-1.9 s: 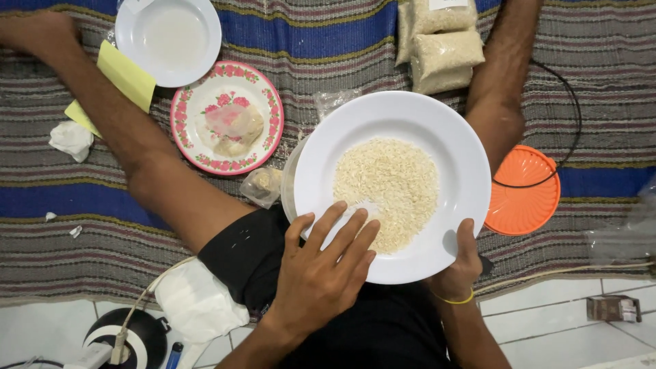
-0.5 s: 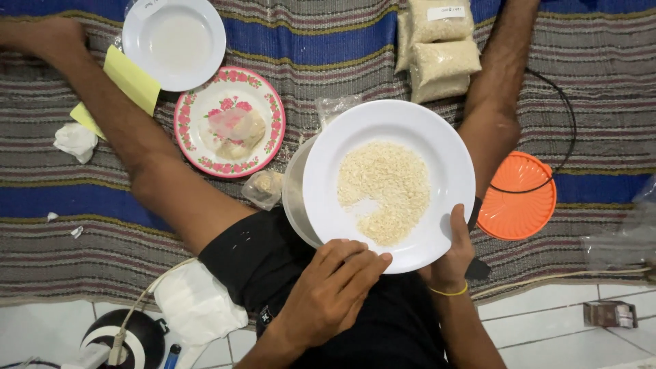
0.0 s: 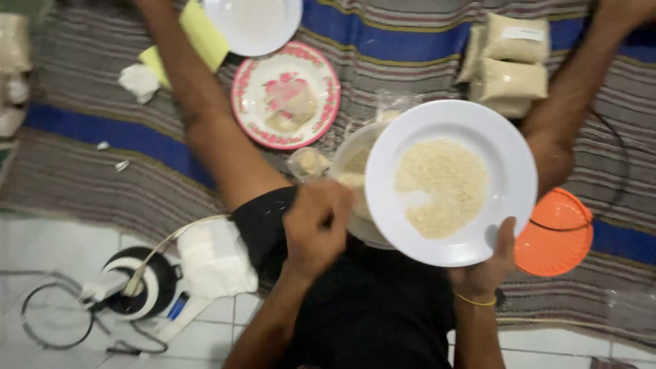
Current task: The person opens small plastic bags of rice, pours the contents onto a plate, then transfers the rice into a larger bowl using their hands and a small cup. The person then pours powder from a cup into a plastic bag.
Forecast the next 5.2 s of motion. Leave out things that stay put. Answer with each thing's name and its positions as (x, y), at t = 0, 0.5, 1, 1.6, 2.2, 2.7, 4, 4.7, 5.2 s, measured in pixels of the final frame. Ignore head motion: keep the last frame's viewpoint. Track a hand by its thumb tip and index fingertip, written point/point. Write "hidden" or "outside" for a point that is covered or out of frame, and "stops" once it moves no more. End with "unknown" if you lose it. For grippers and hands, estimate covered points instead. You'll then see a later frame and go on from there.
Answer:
white plate of rice: (451, 182) (425, 186) (419, 188) (413, 197) (414, 202) (408, 207) (414, 206) (405, 207) (404, 207)
left hand: (350, 195)/(352, 191) (306, 167)/(305, 157) (390, 219)/(393, 201) (409, 226)/(411, 194) (385, 209)/(390, 175) (404, 207)/(408, 179) (410, 219)/(413, 187) (431, 222)/(437, 196) (441, 212)/(441, 184)
right hand: (518, 227)/(497, 198) (487, 218)/(467, 189) (479, 219)/(458, 198) (470, 228)/(450, 208) (472, 234)/(456, 215) (470, 243)/(451, 226) (470, 244)/(450, 222) (455, 250)/(457, 234) (466, 246)/(455, 230)

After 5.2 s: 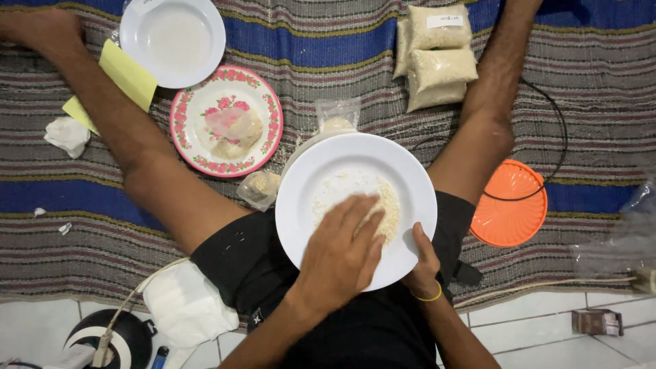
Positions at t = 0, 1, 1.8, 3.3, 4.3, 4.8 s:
white plate of rice: (356, 211) (352, 214) (352, 215) (359, 205) (383, 194) (369, 210)
left hand: (379, 212)/(375, 186) (391, 232)/(385, 200) (400, 234)/(392, 212) (412, 259)/(418, 230) (284, 234)/(283, 225) (313, 234)/(308, 207)
right hand: (419, 237)/(406, 223) (406, 244)/(404, 229) (425, 239)/(411, 233) (437, 237)/(400, 226) (434, 235)/(416, 214) (403, 249)/(430, 234)

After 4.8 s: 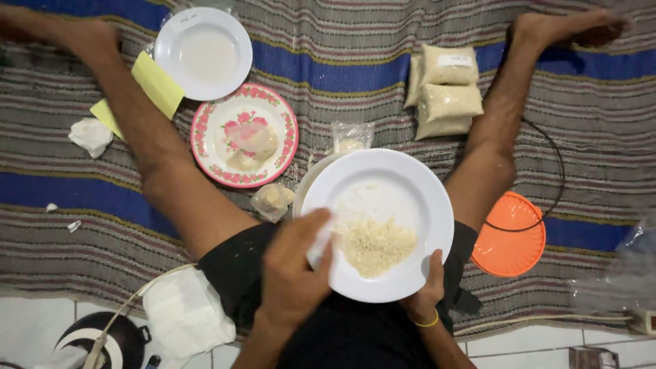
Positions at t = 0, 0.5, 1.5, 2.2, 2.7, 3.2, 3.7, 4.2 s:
white plate of rice: (377, 225) (372, 234) (368, 230) (376, 219) (385, 208) (388, 206) (390, 207) (381, 209)
left hand: (330, 243)/(329, 216) (378, 249)/(386, 223) (406, 243)/(413, 213) (408, 285)/(409, 272) (402, 285)/(397, 282) (306, 220)/(307, 218) (285, 186)/(277, 185) (310, 213)/(314, 192)
right hand: (409, 266)/(436, 253) (438, 262)/(417, 242) (434, 259)/(414, 238) (443, 260)/(423, 234) (445, 248)/(424, 225) (446, 245)/(426, 218) (419, 245)/(442, 229) (438, 227)/(417, 206)

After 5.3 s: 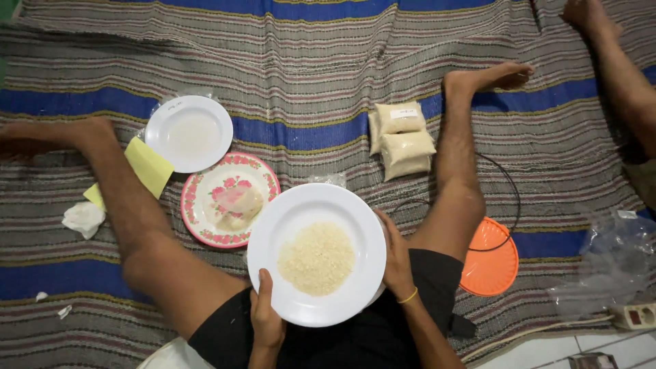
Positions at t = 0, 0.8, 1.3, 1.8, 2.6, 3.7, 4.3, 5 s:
white plate of rice: (317, 255) (318, 278) (330, 281) (368, 257) (251, 167) (252, 173) (263, 179) (306, 160)
crumpled white tissue: (83, 218) (83, 218) (83, 218) (83, 218) (55, 234) (84, 195) (74, 179) (92, 179)
translucent plastic tub of rice: hidden (360, 222) (337, 240) (315, 257) stops
left hand: (262, 276)/(275, 259) (255, 298)/(278, 275) (248, 291)/(279, 270) (31, 243)/(34, 230) (90, 201)/(74, 192) (64, 205)/(66, 199) (74, 202)/(58, 192) (36, 134)/(28, 110)
right hand: (380, 230)/(375, 212) (390, 233)/(389, 215) (393, 282)/(373, 271) (415, 280)/(401, 260) (306, 177)/(297, 166) (296, 171)/(291, 163) (306, 177)/(301, 170) (363, 187)/(349, 167)

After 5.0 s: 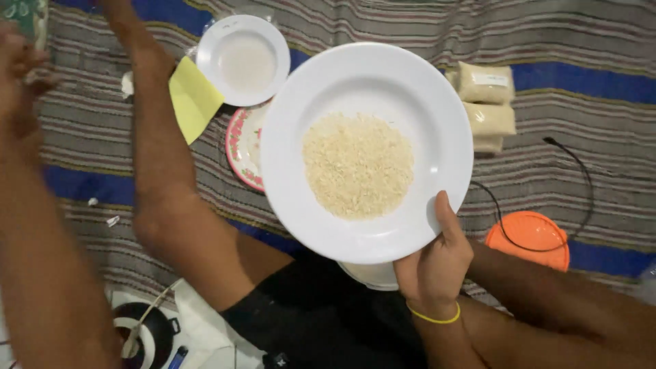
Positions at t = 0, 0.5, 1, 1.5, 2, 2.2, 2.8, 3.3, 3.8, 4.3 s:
white plate of rice: (367, 154) (424, 214) (439, 215) (433, 218) (440, 205) (422, 211) (463, 217) (395, 218) (394, 214) (385, 244)
translucent plastic tub of rice: (371, 274) (371, 274) (371, 274) (371, 274) (371, 274) (371, 274) (349, 256) (347, 321) (347, 321) hidden
left hand: (37, 75)/(24, 43) (216, 124)/(229, 115) (312, 261)/(316, 248) (265, 262)/(269, 249) (299, 270)/(301, 268) (312, 264)/(323, 268) (309, 269)/(307, 239) (292, 266)/(275, 236) (313, 254)/(306, 222) (393, 325)/(390, 276)
right hand: (440, 203)/(417, 168) (492, 267)/(468, 227) (489, 271)/(470, 235) (494, 287)/(468, 240) (502, 272)/(473, 230) (492, 263)/(462, 229) (502, 288)/(484, 242) (454, 260)/(424, 231) (457, 258)/(427, 229) (454, 282)/(428, 256)

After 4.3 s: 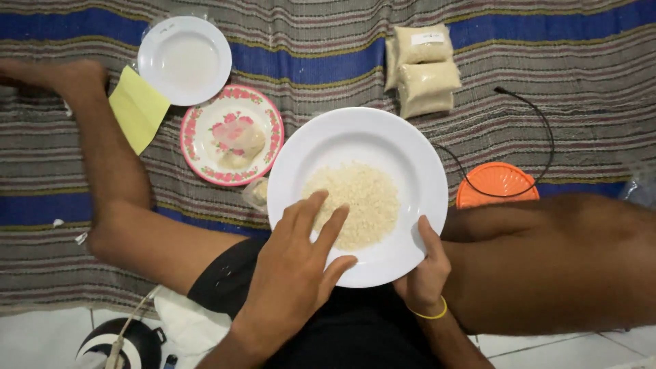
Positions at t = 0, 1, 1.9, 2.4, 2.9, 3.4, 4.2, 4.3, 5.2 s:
white plate of rice: (358, 197) (349, 210) (350, 207) (342, 214) (345, 212) (345, 214) (350, 210) (351, 205) (356, 184)
left hand: (354, 259)/(346, 210) (376, 228)/(361, 183) (369, 244)/(371, 204) (366, 227)/(373, 211) (356, 236)/(365, 225) (354, 229)/(357, 219) (338, 237)/(352, 218) (335, 238)/(345, 221) (261, 235)/(239, 212)
right hand: (426, 226)/(402, 206) (419, 231)/(398, 207) (424, 231)/(401, 207) (419, 231)/(398, 210) (423, 230)/(399, 210) (427, 227)/(401, 208) (431, 219)/(402, 200) (431, 219)/(402, 198) (418, 213)/(395, 191)

